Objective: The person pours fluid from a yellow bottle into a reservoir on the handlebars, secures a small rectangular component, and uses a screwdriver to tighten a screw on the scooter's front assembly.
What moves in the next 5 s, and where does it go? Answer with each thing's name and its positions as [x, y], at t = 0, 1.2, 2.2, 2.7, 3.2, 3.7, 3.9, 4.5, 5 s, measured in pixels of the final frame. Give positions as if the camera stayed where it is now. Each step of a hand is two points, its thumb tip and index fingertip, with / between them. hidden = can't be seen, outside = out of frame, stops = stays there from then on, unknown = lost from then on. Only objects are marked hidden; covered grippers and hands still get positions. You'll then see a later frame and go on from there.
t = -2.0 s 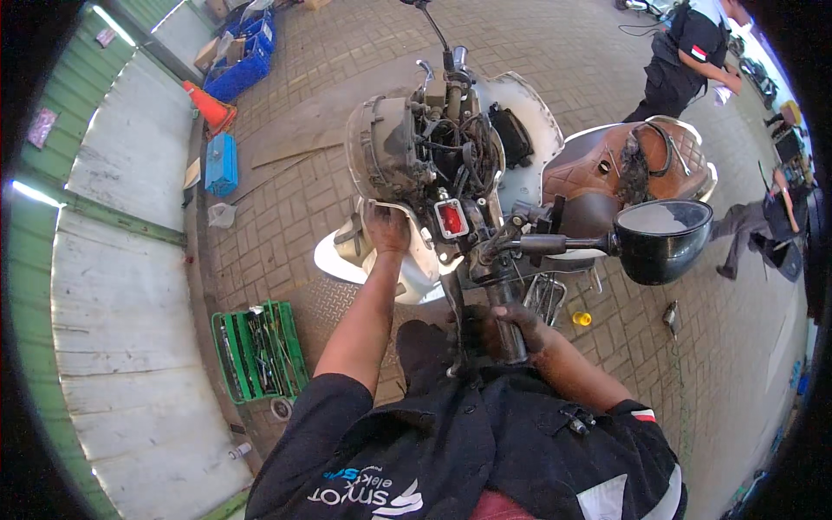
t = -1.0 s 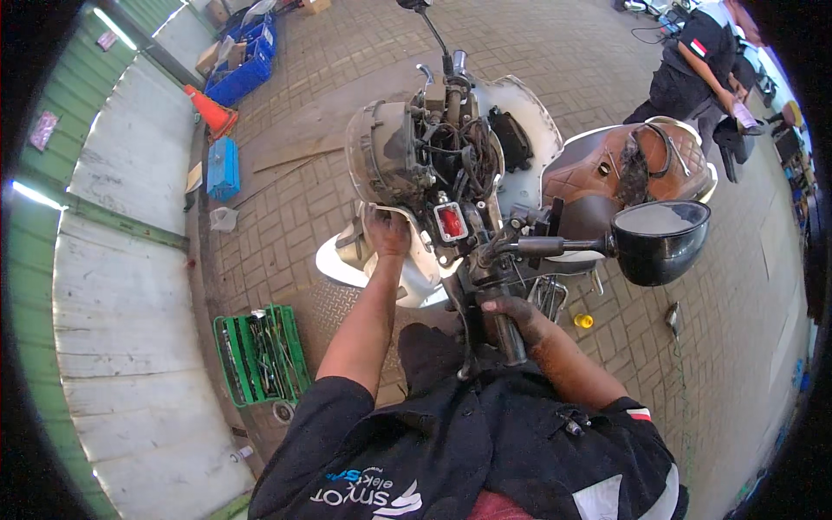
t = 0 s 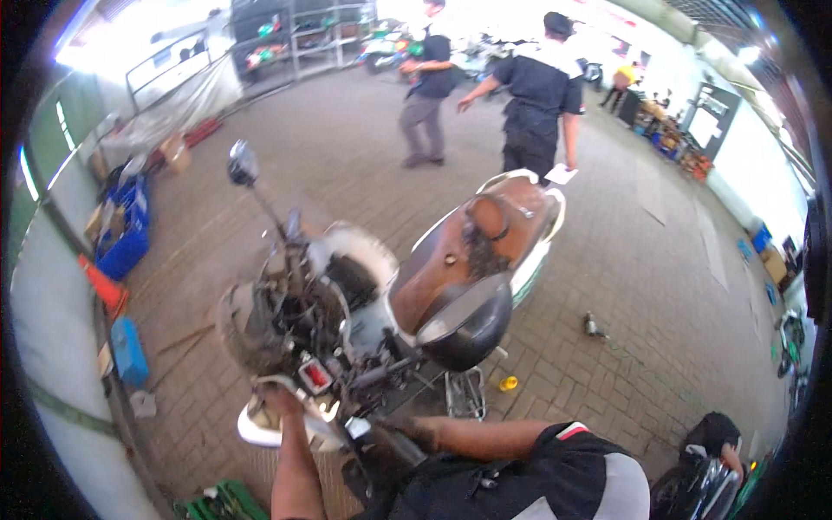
black brake lever: [363, 461] [364, 449] [380, 438] [367, 446] [367, 449] [383, 438] [365, 447] [367, 445] [378, 439]
left hand: [284, 378]/[263, 374] [288, 369]/[280, 364] [288, 366]/[285, 362] [290, 363]/[284, 356] [289, 370]/[270, 363] [291, 367]/[275, 363] [287, 364]/[280, 360] [298, 365]/[287, 360] [294, 365]/[282, 356]
right hand: [369, 420]/[354, 445] [379, 423]/[360, 438] [380, 425]/[379, 441] [396, 408]/[369, 438] [381, 421]/[369, 442] [381, 422]/[380, 437] [384, 419]/[380, 431] [390, 413]/[364, 438] [381, 421]/[377, 437]

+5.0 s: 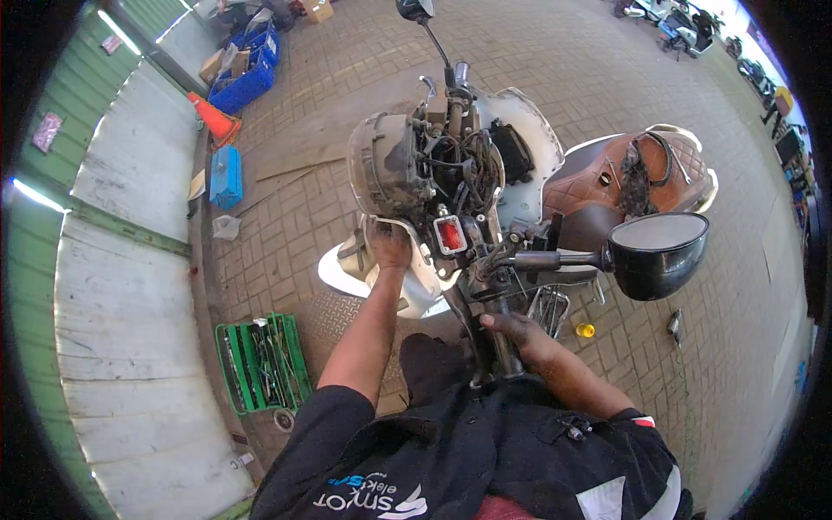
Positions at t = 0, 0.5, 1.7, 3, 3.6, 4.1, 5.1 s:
black brake lever: [471, 333] [447, 335] [451, 336] [448, 337] [457, 337] [468, 332] [459, 335]
right hand: [485, 314]/[469, 329] [489, 307]/[458, 319] [484, 313]/[469, 320] [485, 316]/[467, 321] [495, 313]/[448, 332] [481, 319]/[467, 327] [493, 314]/[449, 334]

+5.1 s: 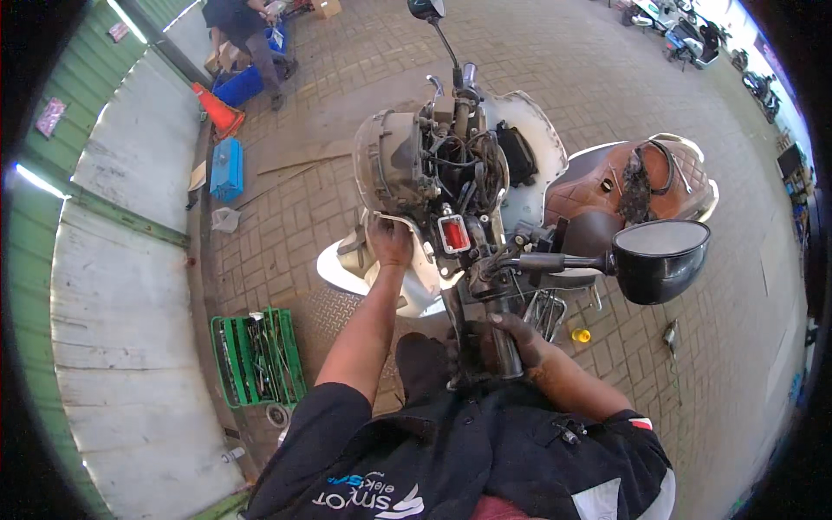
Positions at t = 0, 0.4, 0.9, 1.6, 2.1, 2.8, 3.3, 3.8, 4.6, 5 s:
black brake lever: [460, 334] [467, 333] [476, 330] [450, 335] [469, 332] [462, 332] [483, 331] [475, 338] [468, 340] [491, 327]
left hand: [399, 213]/[400, 208] [403, 213]/[398, 205] [399, 213]/[389, 203] [515, 186]/[491, 143] [513, 198]/[492, 158] [516, 200]/[494, 161] stops
right hand: [495, 315]/[450, 333] [487, 317]/[464, 331] [483, 316]/[475, 328] [490, 306]/[474, 316] [494, 316]/[462, 333] [515, 296]/[465, 302] [495, 316]/[484, 316] [503, 307]/[469, 322] [508, 302]/[462, 324] [499, 318]/[490, 324]

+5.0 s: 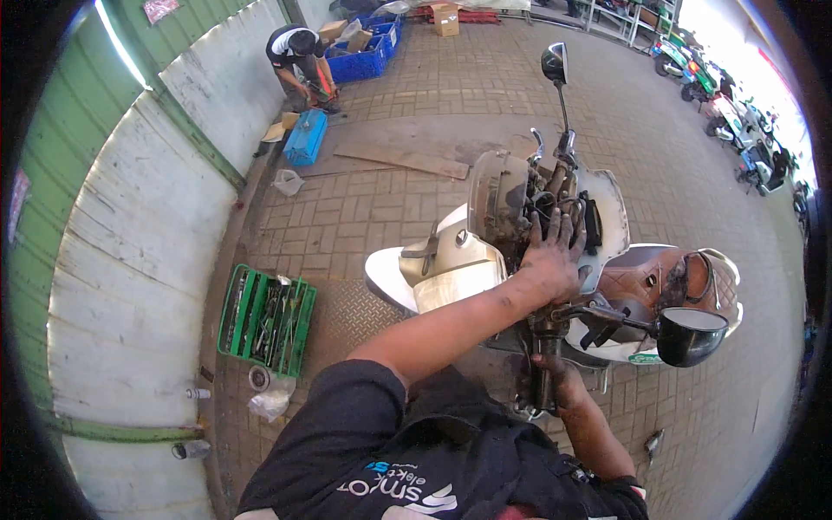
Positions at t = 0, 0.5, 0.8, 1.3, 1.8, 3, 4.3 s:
black brake lever: [524, 364] [502, 363] [521, 366] [527, 365] [501, 361] [503, 356] [514, 359]
right hand: [536, 357]/[523, 362] [556, 350]/[505, 341] [538, 359]/[515, 363] [536, 357]/[527, 360] [543, 346]/[503, 341] [551, 341]/[512, 343] [532, 349]/[506, 354]

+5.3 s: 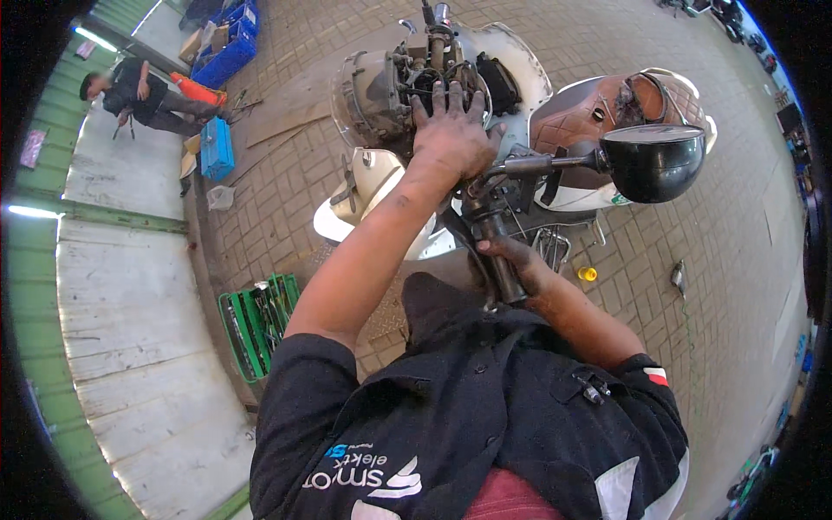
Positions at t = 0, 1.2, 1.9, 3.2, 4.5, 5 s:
black brake lever: [480, 257] [448, 264] [448, 263] [451, 272] [455, 269] [464, 267]
left hand: [499, 124]/[474, 88] [504, 127]/[476, 87] [500, 102]/[476, 55] [322, 311]/[341, 309] [343, 352]/[346, 356] [345, 354]/[351, 358]
right hand: [483, 241]/[465, 255] [489, 231]/[455, 253] [493, 226]/[456, 246] [495, 251]/[447, 267] [480, 249]/[455, 266] [481, 248]/[460, 267]

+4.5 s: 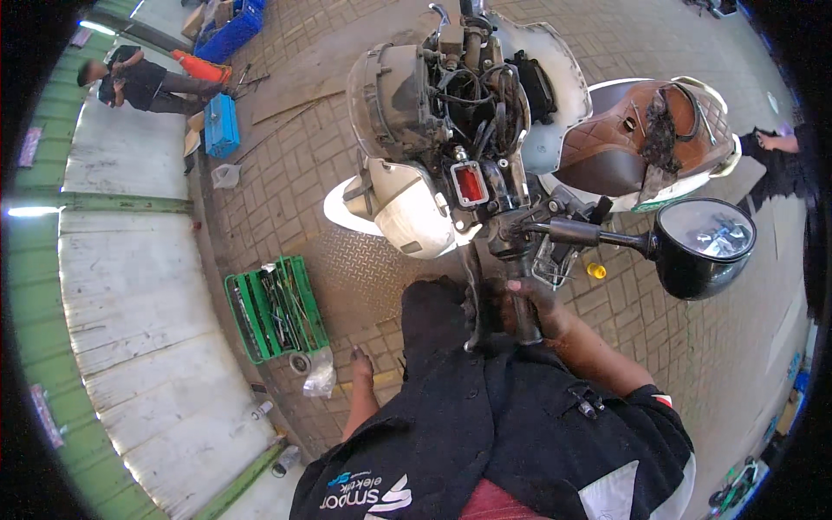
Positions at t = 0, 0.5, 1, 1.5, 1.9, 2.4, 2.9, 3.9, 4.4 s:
black brake lever: [477, 295] [487, 294] [496, 291] [477, 289] [475, 291] [482, 289] [486, 291] [475, 293] [475, 293]
left hand: [353, 342]/[355, 345] [354, 344]/[360, 348] [356, 347]/[362, 352] [338, 323]/[350, 330] [324, 325]/[340, 331] [333, 335]/[342, 340] [337, 339]/[347, 343] [296, 241]/[322, 231] [292, 175]/[364, 148]
right hand: [506, 281]/[477, 292] [507, 281]/[483, 293] [504, 281]/[496, 284] [549, 257]/[470, 278] [541, 256]/[471, 272] [535, 260]/[476, 278] [527, 264]/[483, 277] [540, 259]/[525, 264] [549, 336]/[567, 322]

